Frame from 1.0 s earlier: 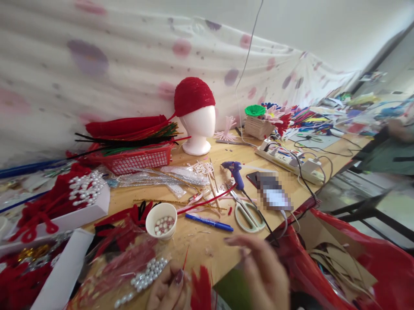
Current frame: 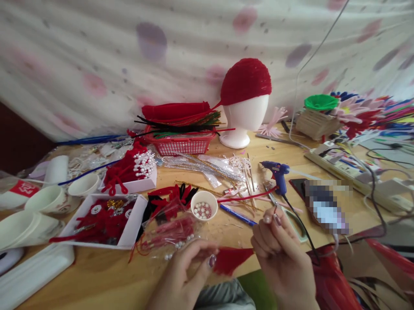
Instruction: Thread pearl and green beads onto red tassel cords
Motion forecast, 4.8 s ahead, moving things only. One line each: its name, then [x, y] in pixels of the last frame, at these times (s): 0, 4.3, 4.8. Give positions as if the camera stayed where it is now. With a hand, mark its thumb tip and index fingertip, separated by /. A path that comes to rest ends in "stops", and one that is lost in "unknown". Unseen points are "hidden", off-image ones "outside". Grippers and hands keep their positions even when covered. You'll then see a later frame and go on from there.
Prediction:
narrow bag of green beads: hidden [102, 109] [199, 140]
left hand: [212, 256]/[216, 249] [75, 121]/[85, 111] [195, 142]/[185, 143]

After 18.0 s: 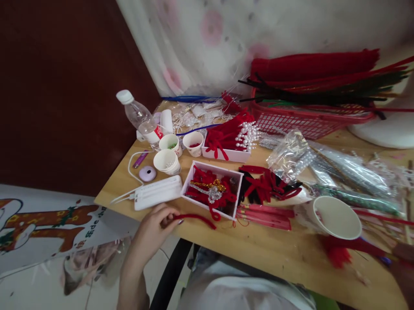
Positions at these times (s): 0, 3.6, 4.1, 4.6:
bunch of pearl-tipped red pipe cleaners: [232, 135] [235, 121] [234, 134] [234, 134]
left hand: [179, 218]/[180, 219] [236, 129]/[240, 102] [226, 135]/[235, 104] unknown

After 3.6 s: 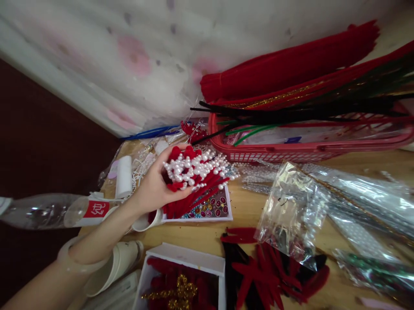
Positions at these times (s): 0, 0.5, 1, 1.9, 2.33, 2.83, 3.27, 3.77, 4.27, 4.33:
narrow bag of green beads: [378, 274] [378, 274] [378, 274] [378, 274] [378, 274] [413, 278] [371, 224] hidden hidden hidden
bunch of pearl-tipped red pipe cleaners: [193, 172] [197, 191] stops
left hand: [195, 187]/[191, 145] [167, 228]/[169, 171] unknown

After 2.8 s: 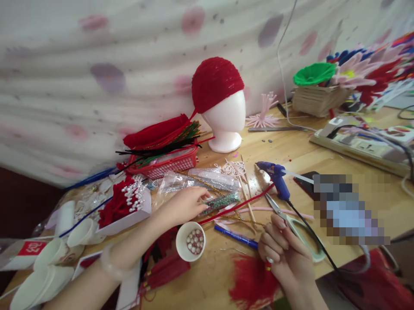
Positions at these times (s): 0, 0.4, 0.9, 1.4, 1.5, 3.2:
narrow bag of green beads: [220, 203] [207, 187] [163, 196] [173, 283] [176, 290] [182, 268]
left hand: [204, 206]/[210, 202] [213, 192]/[210, 190] [153, 207]/[171, 202] [139, 303]/outside [143, 303]/outside outside/[170, 296]
right hand: [283, 225]/[281, 231] [293, 223]/[286, 230] [309, 245]/[290, 258] outside/[160, 283] outside/[158, 299] unknown

